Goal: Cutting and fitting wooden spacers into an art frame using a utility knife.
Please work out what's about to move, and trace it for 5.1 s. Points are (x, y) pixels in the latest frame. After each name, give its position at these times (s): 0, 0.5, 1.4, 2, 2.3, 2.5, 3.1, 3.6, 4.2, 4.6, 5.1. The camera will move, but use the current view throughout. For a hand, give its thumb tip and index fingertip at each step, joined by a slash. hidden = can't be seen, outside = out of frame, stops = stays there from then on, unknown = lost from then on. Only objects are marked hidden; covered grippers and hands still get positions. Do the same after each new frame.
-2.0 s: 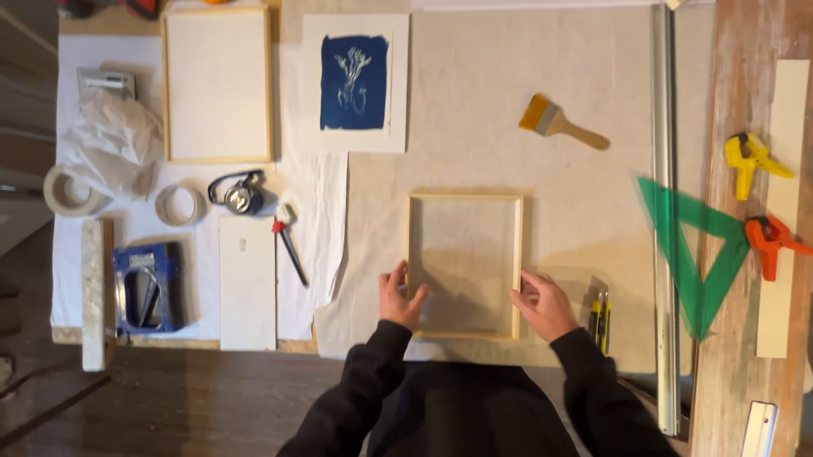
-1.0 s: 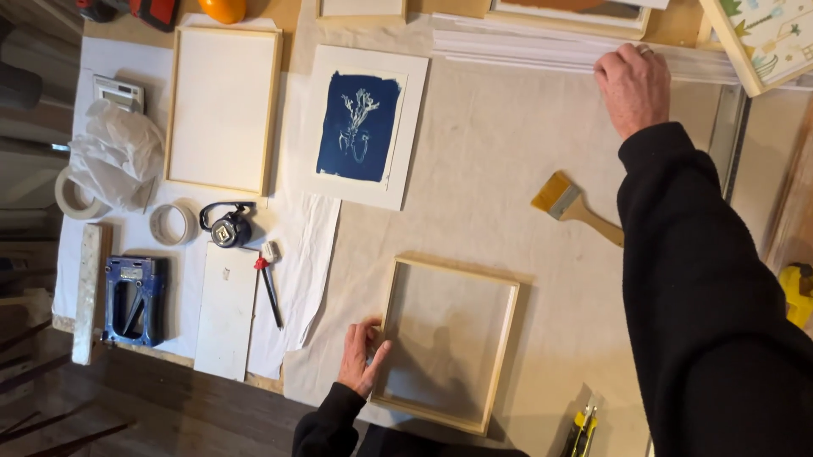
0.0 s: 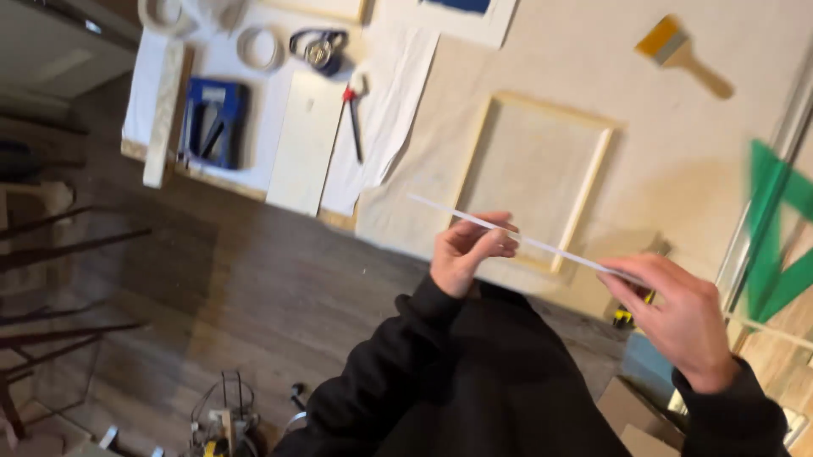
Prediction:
long white spacer strip: (578, 259) (553, 307) (550, 297) (566, 292) (568, 279) (564, 272) (636, 256) (564, 293) (552, 299) (587, 311) (554, 313)
left hand: (498, 237)/(506, 219) (464, 267)/(477, 262) (339, 270)/(379, 262) (358, 248)/(371, 252) (424, 248)/(416, 230) (445, 252)/(436, 221) (506, 297)/(518, 280) (464, 273)/(474, 252) (486, 284)/(496, 269) (349, 254)/(346, 255) (440, 281)/(448, 277)
right hand: (607, 283)/(605, 266) (595, 333)/(593, 315) (598, 324)/(594, 304) (589, 306)/(589, 296) (591, 292)/(588, 280) (579, 288)/(580, 277) (657, 251)/(646, 252) (571, 303)/(561, 288) (579, 311)/(573, 303) (603, 321)/(600, 314) (560, 325)/(555, 309)

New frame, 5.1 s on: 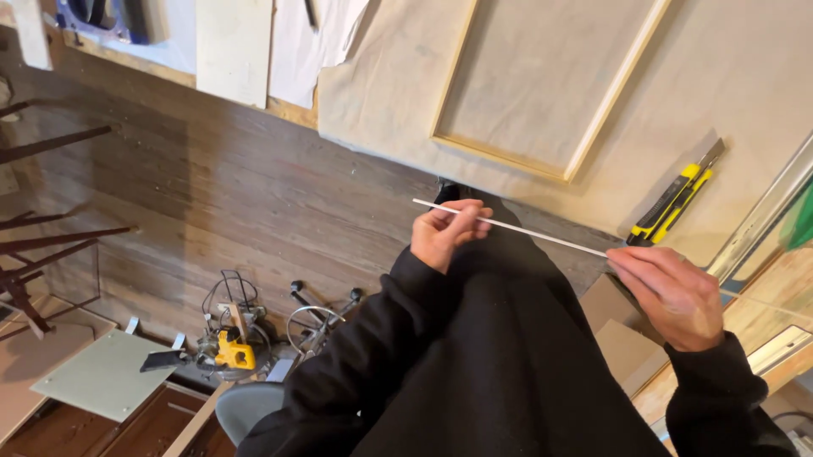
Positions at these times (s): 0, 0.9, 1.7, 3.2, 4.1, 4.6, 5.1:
long white spacer strip: (610, 255) (620, 192) (612, 188) (617, 191) (614, 194) (627, 194) (632, 192)
yellow and black utility knife: (673, 201) (673, 201) (673, 201) (732, 92) (676, 275) (570, 235) (569, 230)
left hand: (469, 211)/(477, 206) (459, 151)/(427, 125) (506, 157)/(512, 143) (541, 168)/(554, 161) (538, 168)/(545, 165) (551, 164)/(553, 176) (560, 167)/(560, 175)
right hand: (614, 268)/(612, 251) (629, 203)/(629, 189) (602, 192)/(597, 180) (703, 126)/(742, 113) (623, 272)/(673, 259) (538, 231)/(560, 220) (536, 224)/(558, 213)

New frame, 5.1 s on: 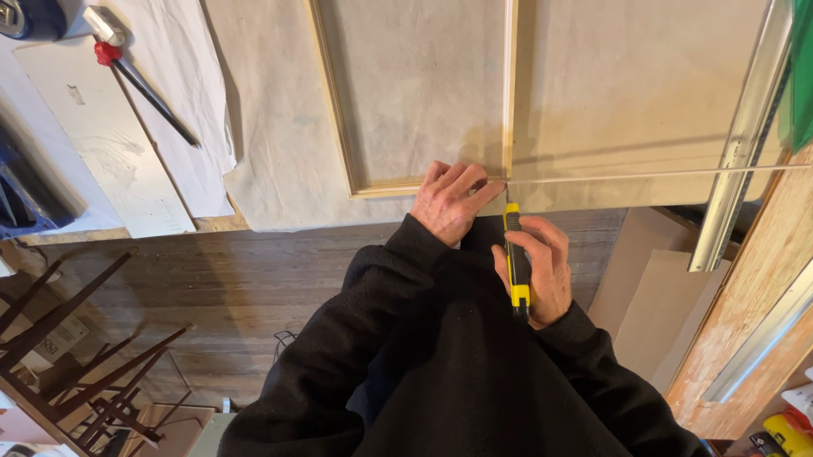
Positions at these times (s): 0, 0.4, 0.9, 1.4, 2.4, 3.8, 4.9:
long white spacer strip: (578, 178) (578, 177) (575, 178) (573, 179) (576, 175) (575, 231) (547, 231)
yellow and black utility knife: (516, 254) (514, 254) (514, 251) (513, 251) (515, 252) (527, 303) (501, 302)
left hand: (492, 181)/(498, 187) (492, 181)/(498, 187) (492, 180)/(498, 184) (489, 178)/(498, 183) (488, 176)/(490, 182) (496, 248)/(508, 239) (472, 243)/(480, 239)
right hand: (495, 245)/(510, 229) (494, 243)/(509, 227) (494, 241)/(510, 225) (492, 241)/(508, 225) (497, 237)/(510, 226) (520, 307)/(528, 279) (496, 306)/(505, 277)

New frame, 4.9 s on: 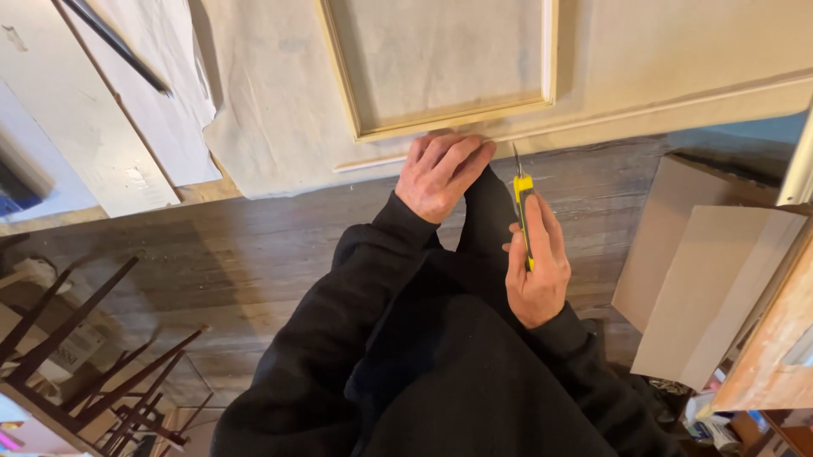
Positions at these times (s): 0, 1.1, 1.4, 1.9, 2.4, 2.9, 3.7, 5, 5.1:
long white spacer strip: (578, 123) (562, 128) (563, 129) (565, 126) (571, 125) (582, 124) (583, 123) (678, 97) (678, 97)
yellow and black utility knife: (526, 218) (504, 208) (503, 210) (502, 206) (503, 203) (512, 201) (511, 197) (543, 209) (583, 190)
left hand: (487, 152)/(496, 146) (467, 157)/(501, 147) (474, 159)/(499, 148) (473, 161)/(492, 146) (475, 155)/(494, 145) (482, 158)/(501, 151) (477, 152)/(495, 153) (474, 155)/(481, 156) (474, 155)/(481, 157)
right hand: (520, 232)/(529, 196) (503, 224)/(514, 187) (502, 225)/(512, 186) (500, 221)/(514, 181) (498, 213)/(518, 170) (502, 210)/(519, 180) (504, 208)/(520, 185) (529, 210)/(551, 180) (570, 193)/(587, 163)

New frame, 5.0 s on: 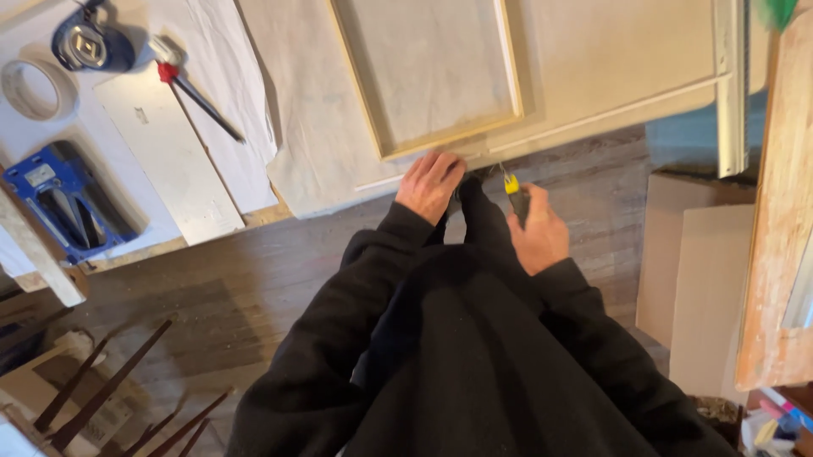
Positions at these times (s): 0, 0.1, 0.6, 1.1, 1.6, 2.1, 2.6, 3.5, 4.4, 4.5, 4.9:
long white spacer strip: (612, 113) (612, 113) (620, 92) (625, 21) (632, 23) stops
short white spacer piece: (423, 174) (425, 173) (431, 170) (436, 177) (522, 168) (429, 249) (242, 359) (152, 391) (129, 393) (119, 400) (107, 406)
yellow and black utility knife: (518, 203) (547, 184) (608, 125) (630, 80) (713, 25) (644, 98) hidden hidden hidden hidden hidden
left hand: (459, 161)/(465, 164) (459, 162)/(465, 164) (464, 159)/(475, 157) (467, 164)/(478, 154) (528, 157)/(534, 129) (432, 215)/(416, 193) (237, 331)/(229, 319) (146, 394)/(127, 393) (139, 398)/(114, 401) (136, 398)/(106, 406) (136, 398)/(112, 410)
right hand: (511, 212)/(525, 186) (542, 195)/(551, 168) (622, 115)/(601, 104) (626, 54)/(616, 60) (682, 53)/(722, 8) (423, 175)/(416, 173) (195, 319)/(199, 308) (143, 366)/(148, 356) (127, 383)/(117, 369) (115, 388)/(94, 387) (98, 403)/(74, 413)

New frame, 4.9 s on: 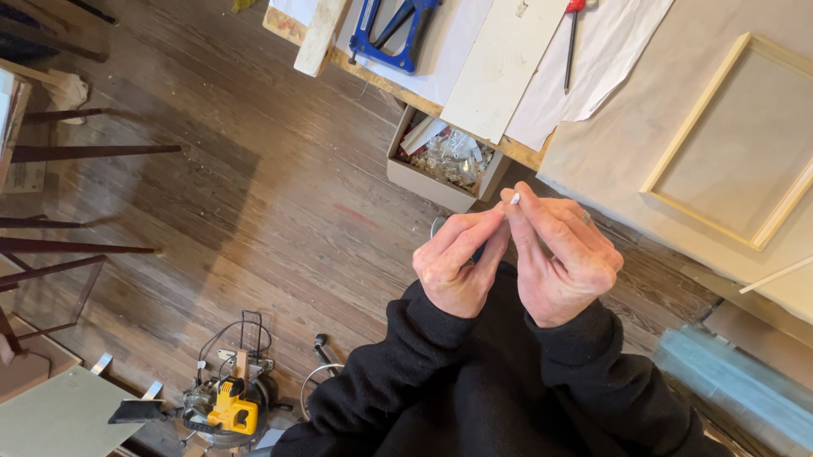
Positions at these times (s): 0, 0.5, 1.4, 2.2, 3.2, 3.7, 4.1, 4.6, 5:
short white spacer piece: (511, 207) (507, 209) (500, 215) (488, 211) (499, 215) (507, 216) (508, 220) (513, 226) (521, 231)
left hand: (507, 220)/(507, 213) (503, 223)/(502, 213) (501, 227)/(500, 217) (498, 227)/(494, 215) (497, 222)/(500, 200) (508, 223)/(509, 195) (505, 229)/(509, 205) (514, 234)/(516, 209) (518, 244)/(523, 218)
right hand: (506, 198)/(513, 190) (508, 214)/(524, 209) (492, 217)/(505, 216) (476, 213)/(502, 215) (527, 187)/(520, 177) (513, 180)/(516, 174) (533, 189)/(525, 183) (518, 192)/(526, 197) (583, 180)/(537, 191)

